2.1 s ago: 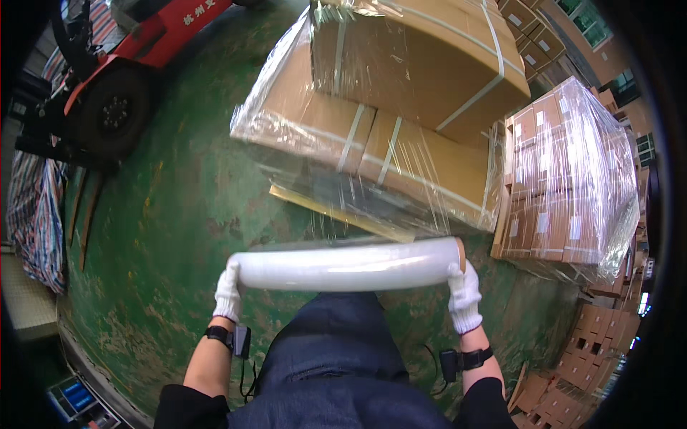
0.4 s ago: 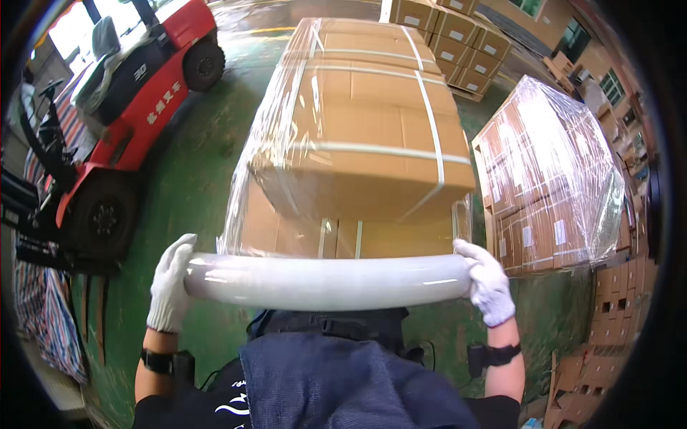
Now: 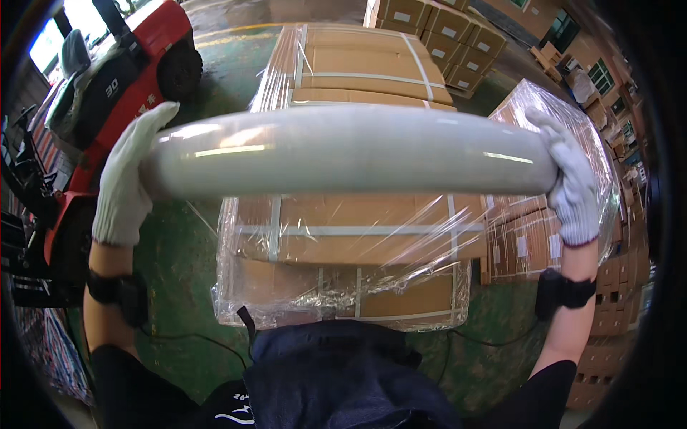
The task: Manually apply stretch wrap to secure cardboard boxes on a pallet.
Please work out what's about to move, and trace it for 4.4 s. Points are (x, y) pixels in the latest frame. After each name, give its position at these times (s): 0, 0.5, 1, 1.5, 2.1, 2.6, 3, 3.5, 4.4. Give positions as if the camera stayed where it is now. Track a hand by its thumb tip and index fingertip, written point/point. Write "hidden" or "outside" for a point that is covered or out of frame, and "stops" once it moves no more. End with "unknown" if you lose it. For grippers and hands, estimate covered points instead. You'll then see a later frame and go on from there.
roll of clear stretch wrap: (352, 149) (333, 131) (350, 324) outside (358, 419) (359, 395) (362, 370) (354, 343) (338, 367)
left hand: (142, 120)/(169, 110) (187, 103)/(200, 98) (131, 349)/(138, 300) outside outside (301, 409)/(296, 409) (302, 381)/(302, 387) (291, 356)/(290, 354) (257, 361)/(252, 356)
right hand: (553, 138)/(537, 116) (490, 120)/(477, 110) (565, 275)/(562, 242) (470, 386)/(467, 370) (425, 400)/(428, 385) (414, 372)/(416, 357) (416, 346)/(417, 332) (293, 345)/(285, 331) (412, 363)/(410, 349)

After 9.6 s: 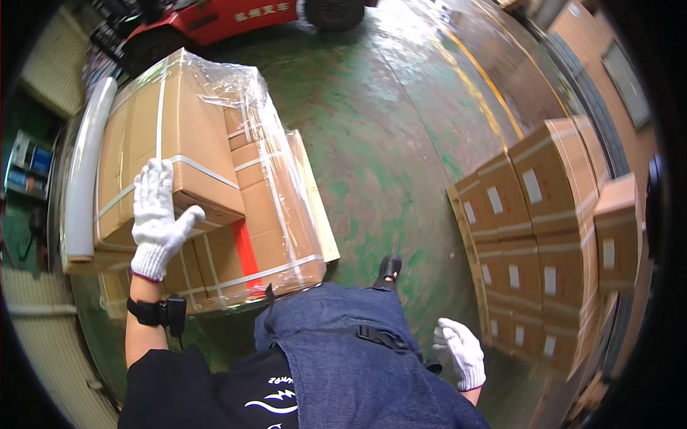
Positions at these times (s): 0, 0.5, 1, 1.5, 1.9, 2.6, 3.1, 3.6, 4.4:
roll of clear stretch wrap: (83, 166) (83, 166) (83, 166) (83, 166) (83, 166) (83, 157) (200, 43) (336, 119) (413, 141)
left hand: (197, 207)/(167, 160) (204, 207)/(156, 174) (211, 204)/(164, 166) (206, 211)/(158, 196) (110, 198)/(89, 224) (71, 275)/(77, 279) outside (361, 233)/(346, 231) (436, 205)/(446, 210)
right hand: (447, 330)/(444, 321) (445, 183)/(438, 179) (318, 104)/(313, 106) (257, 102)/(256, 112) (166, 28)/(162, 40) (95, 82)/(94, 92) (196, 25)/(186, 38) (313, 53)/(300, 60) (382, 91)/(368, 93)

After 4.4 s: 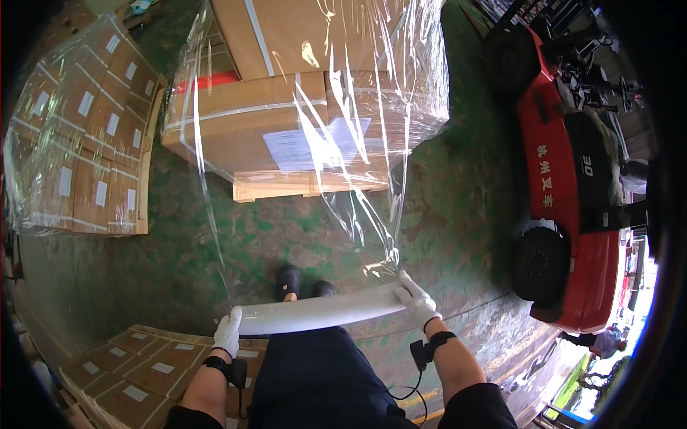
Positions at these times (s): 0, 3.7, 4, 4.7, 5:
roll of clear stretch wrap: (320, 311) hidden hidden outside outside
right hand: (399, 290)/(404, 272) (549, 244)/(538, 246) (532, 260)/(523, 261) (555, 238)/(548, 239) (557, 208)/(552, 208)

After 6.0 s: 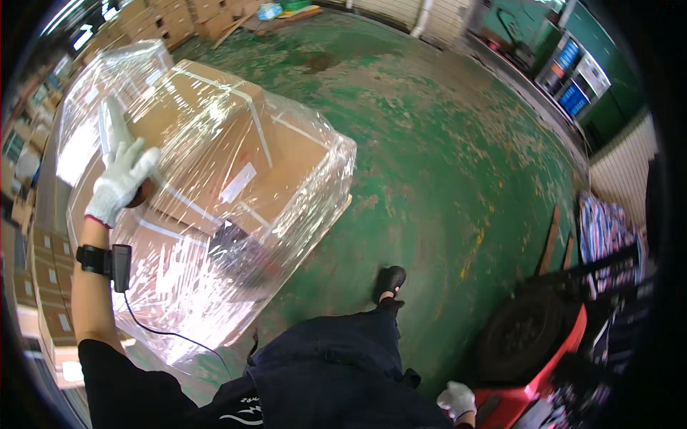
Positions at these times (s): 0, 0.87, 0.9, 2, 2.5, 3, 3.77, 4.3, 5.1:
roll of clear stretch wrap: (120, 145) (139, 119) (149, 109) (281, 65) (333, 89) (313, 77) (248, 64) (83, 153) (103, 164)
left hand: (145, 167)/(141, 145) (144, 152)/(122, 171) (149, 142)/(128, 161) (339, 87)/(339, 108) (376, 109)/(380, 117) (364, 100)/(370, 116) (303, 94)/(298, 114) (96, 209)/(86, 243) (159, 112)/(137, 139)
right hand: (447, 390)/(450, 392) (350, 51)/(340, 52) (340, 50)/(330, 51) (236, 53)/(228, 62) (294, 74)/(296, 78) (272, 66)/(260, 77) (204, 60)/(200, 70) (80, 120)/(69, 132) outside

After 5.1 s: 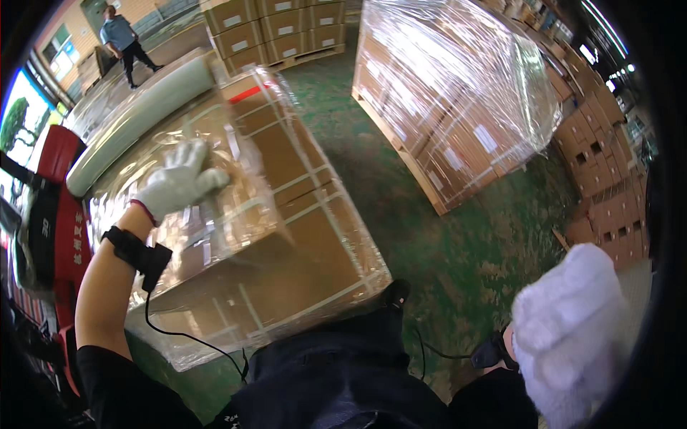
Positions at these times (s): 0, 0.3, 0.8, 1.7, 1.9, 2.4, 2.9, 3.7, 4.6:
roll of clear stretch wrap: (137, 120) (137, 120) (137, 120) (137, 120) (137, 120) (137, 120) (137, 120) (124, 126) (125, 126)
left hand: (217, 181)/(193, 146) (197, 168)/(176, 141) (215, 171)/(174, 159) (209, 74)/(172, 94) (213, 73)/(173, 91) (211, 73)/(190, 84) (229, 61)/(228, 71) (196, 62)/(227, 79) (208, 43)/(229, 69)
right hand: (561, 338)/(570, 330) (612, 228)/(597, 228) (480, 115)/(462, 105) (343, 5)/(339, 12) (306, 4)/(302, 10) (241, 9)/(241, 15) (183, 61)/(184, 68) (74, 152)/(62, 177) (49, 175)/(51, 191)

